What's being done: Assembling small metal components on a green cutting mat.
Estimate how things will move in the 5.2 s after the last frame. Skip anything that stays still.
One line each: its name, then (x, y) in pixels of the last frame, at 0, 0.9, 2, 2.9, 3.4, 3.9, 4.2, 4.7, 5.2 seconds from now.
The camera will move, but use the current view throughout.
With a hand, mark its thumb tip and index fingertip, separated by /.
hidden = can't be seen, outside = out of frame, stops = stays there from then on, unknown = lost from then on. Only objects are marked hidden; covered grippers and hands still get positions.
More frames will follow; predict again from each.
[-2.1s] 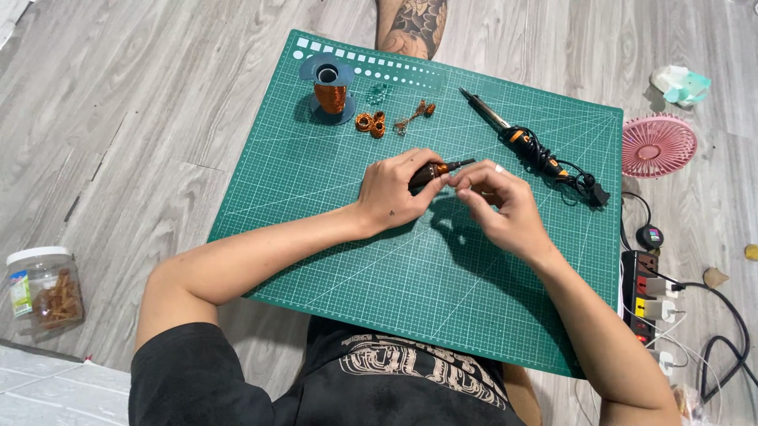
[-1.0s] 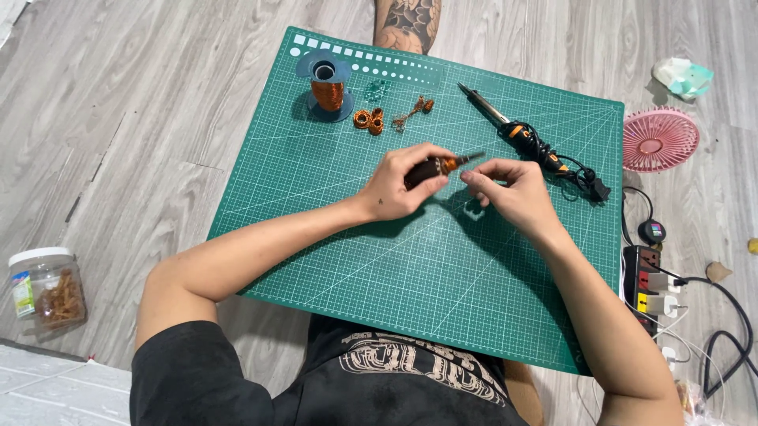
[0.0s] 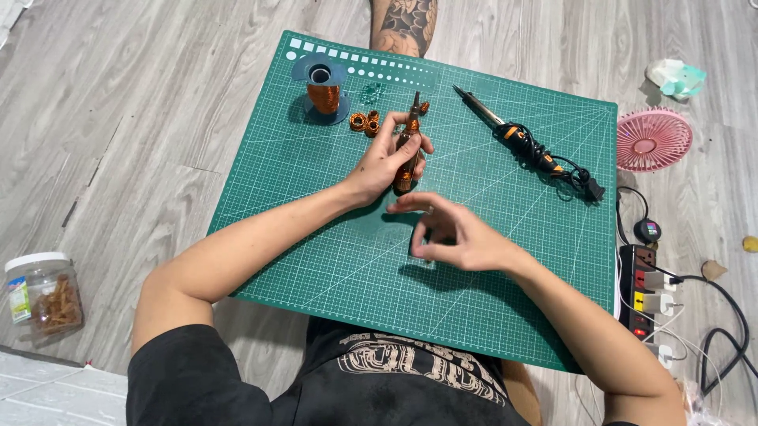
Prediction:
copper-wound motor armature: (407, 151) (405, 150) (400, 148) (394, 146) (400, 148) (406, 151) (418, 154) (432, 191) (428, 198)
left hand: (417, 137)/(419, 126) (409, 129)/(410, 121) (398, 123)/(401, 126) (391, 121)/(394, 124) (409, 132)/(402, 128) (429, 154)/(414, 133) (439, 167)/(429, 142) (447, 207)/(451, 176) (449, 212)/(447, 186)
right hand: (416, 255)/(395, 204) (439, 211)/(438, 192) (424, 236)/(431, 199) (465, 228)/(470, 225) (535, 153)/(566, 154) (570, 152)/(598, 146) (507, 172)/(534, 128) (459, 199)/(460, 178) (467, 191)/(462, 189)

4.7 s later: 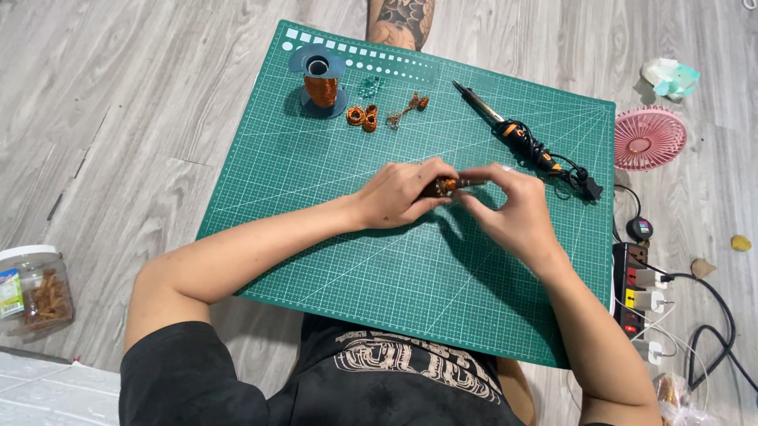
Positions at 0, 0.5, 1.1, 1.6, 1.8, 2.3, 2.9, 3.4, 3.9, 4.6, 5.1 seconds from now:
copper-wound motor armature: (434, 187) (430, 194) (430, 190) (434, 189) (433, 199) (431, 205) (427, 178) (428, 181) (433, 187) (434, 203) (433, 184)
left hand: (448, 204)/(453, 172) (450, 209)/(450, 183) (450, 204)/(446, 175) (449, 198)/(452, 175) (441, 208)/(445, 191) (445, 216)/(445, 195) (443, 186)/(439, 168) (442, 190)/(439, 170) (442, 197)/(439, 172) (443, 215)/(449, 193) (441, 197)/(442, 173)
right hand: (460, 196)/(462, 175) (468, 189)/(463, 186) (450, 206)/(447, 197) (456, 200)/(456, 196) (457, 195)/(456, 190) (467, 181)/(469, 175) (453, 194)/(450, 186) (449, 194)/(453, 189) (452, 193)/(452, 189) (465, 177)/(467, 170) (453, 195)/(456, 187)

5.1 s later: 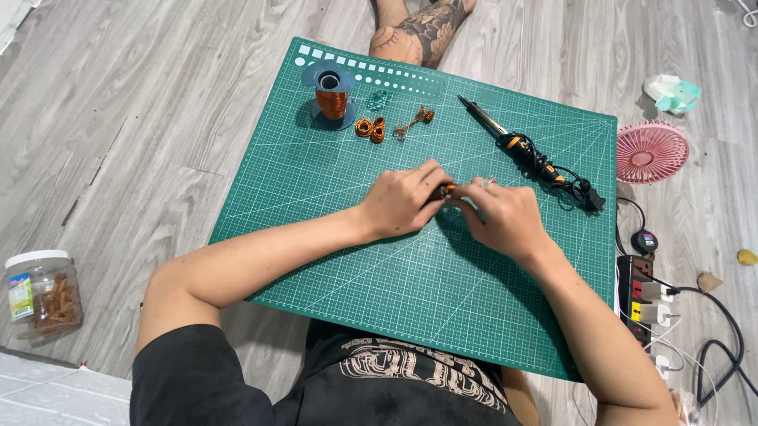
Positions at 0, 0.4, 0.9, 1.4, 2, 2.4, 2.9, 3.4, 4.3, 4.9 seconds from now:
copper-wound motor armature: (437, 192) (433, 206) (435, 214) (427, 181) (435, 213) (434, 209) (428, 182) (434, 203) (439, 194) (439, 188)
left hand: (444, 204)/(446, 181) (447, 213)/(443, 197) (445, 227)/(455, 202) (447, 189)/(441, 169) (450, 227)/(450, 204) (449, 223)/(452, 200) (453, 197)/(447, 171) (447, 220)/(452, 193) (452, 209)/(465, 182) (448, 199)/(464, 176)
right hand: (456, 202)/(459, 194) (459, 194)/(464, 189) (468, 184)/(472, 178) (457, 202)/(460, 196) (471, 182)/(476, 179) (468, 188)/(471, 182) (460, 202)/(465, 194) (460, 195)/(466, 190) (475, 184)/(475, 177) (475, 188)/(471, 181)

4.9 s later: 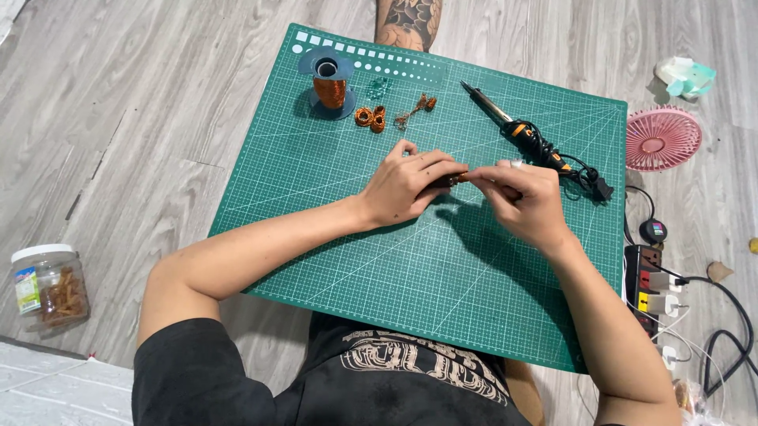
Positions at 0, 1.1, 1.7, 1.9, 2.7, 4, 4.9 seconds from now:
copper-wound motor armature: (439, 181) (421, 133) (394, 113) (395, 116) (384, 104) (426, 160) (439, 191)
left hand: (448, 192)/(465, 168) (437, 144)/(433, 115) (411, 116)/(400, 92) (413, 119)/(400, 92) (402, 104)/(394, 79) (442, 175)/(448, 147) (445, 201)/(458, 178)
right hand: (476, 181)/(472, 174) (467, 192)/(466, 193) (516, 156)/(527, 165) (555, 157)/(563, 189) (572, 134)/(576, 151) (472, 195)/(494, 152) (479, 174)/(475, 169)

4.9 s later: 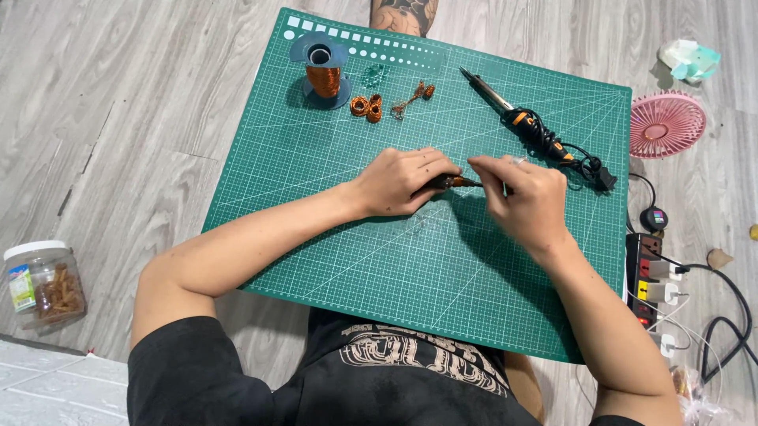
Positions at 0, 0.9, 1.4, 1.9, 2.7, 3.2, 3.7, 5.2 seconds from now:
copper-wound motor armature: (437, 182) (436, 166) (439, 175) (440, 177) (439, 179) (441, 184) (437, 174) (447, 189)
left hand: (443, 193)/(457, 170) (440, 175)/(452, 152) (440, 183)/(456, 159) (440, 188)/(457, 161) (440, 190)/(458, 165) (445, 194)/(461, 170) (447, 183)/(462, 160) (447, 193)/(470, 180)
right hand: (478, 165)/(474, 160) (466, 181)/(463, 171) (467, 172)/(470, 167) (465, 171)/(470, 168) (463, 178)/(472, 172) (471, 165)/(476, 163) (478, 166)/(475, 160) (479, 155)/(485, 148)

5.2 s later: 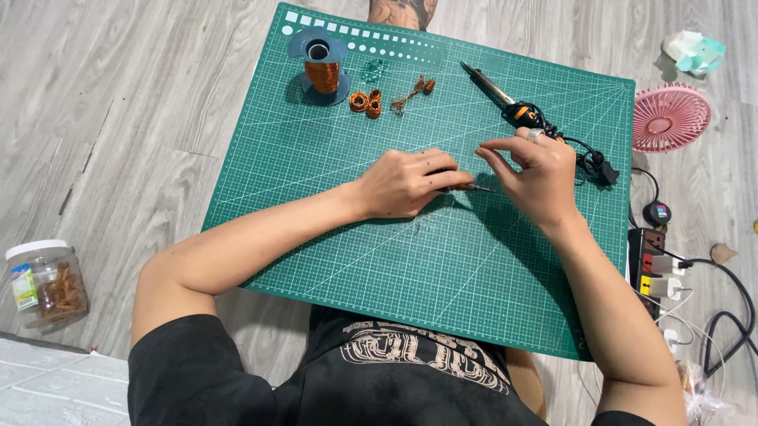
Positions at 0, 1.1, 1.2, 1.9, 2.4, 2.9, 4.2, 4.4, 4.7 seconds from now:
copper-wound motor armature: (448, 187) (434, 162) (434, 162) (434, 159) (444, 177) (443, 176) (433, 163) (431, 160) (438, 176)
left hand: (448, 190)/(471, 177) (441, 166)/(456, 145) (437, 167)/(454, 147) (435, 166)/(455, 145) (446, 189)/(470, 168) (440, 184)/(460, 161) (443, 173)/(457, 149) (433, 167)/(451, 148) (445, 187)/(456, 164)
right hand: (480, 153)/(486, 145) (463, 182)/(461, 171) (460, 182)/(461, 174) (466, 175)/(465, 167) (477, 165)/(476, 158) (471, 170)/(471, 161) (471, 162)/(468, 158) (460, 173)/(460, 166) (462, 172)/(465, 166)

